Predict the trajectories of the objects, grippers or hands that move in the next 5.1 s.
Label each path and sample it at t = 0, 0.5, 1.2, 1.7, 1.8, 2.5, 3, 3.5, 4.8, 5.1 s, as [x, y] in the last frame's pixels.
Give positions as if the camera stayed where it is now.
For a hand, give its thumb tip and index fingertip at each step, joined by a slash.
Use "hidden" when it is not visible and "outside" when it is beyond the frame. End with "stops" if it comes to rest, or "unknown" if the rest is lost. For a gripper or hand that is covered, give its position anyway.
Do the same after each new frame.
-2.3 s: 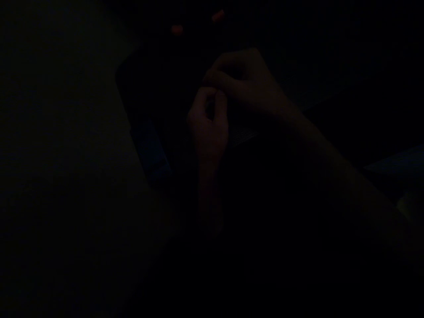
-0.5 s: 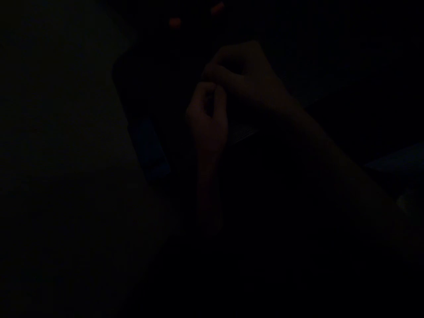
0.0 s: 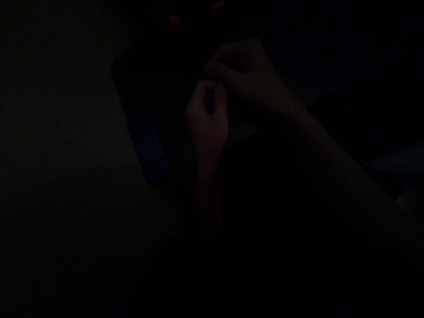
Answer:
left hand: [228, 74]/[224, 96] [228, 73]/[226, 96] [230, 74]/[226, 96] [230, 73]/[225, 96] [228, 71]/[225, 96] [231, 74]/[225, 96] [228, 74]/[225, 96] [221, 82]/[225, 96] stops

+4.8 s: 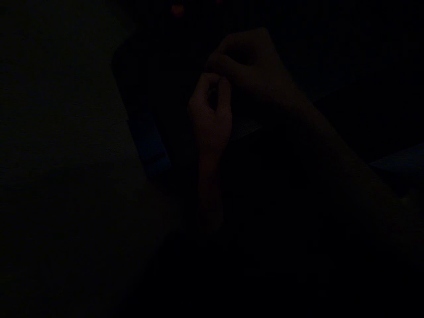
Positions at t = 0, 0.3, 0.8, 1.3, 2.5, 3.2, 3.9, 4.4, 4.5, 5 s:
left hand: [224, 75]/[229, 91] [225, 75]/[229, 92] [231, 69]/[229, 91] [225, 75]/[229, 91] [228, 72]/[230, 90] [233, 66]/[229, 90] stops

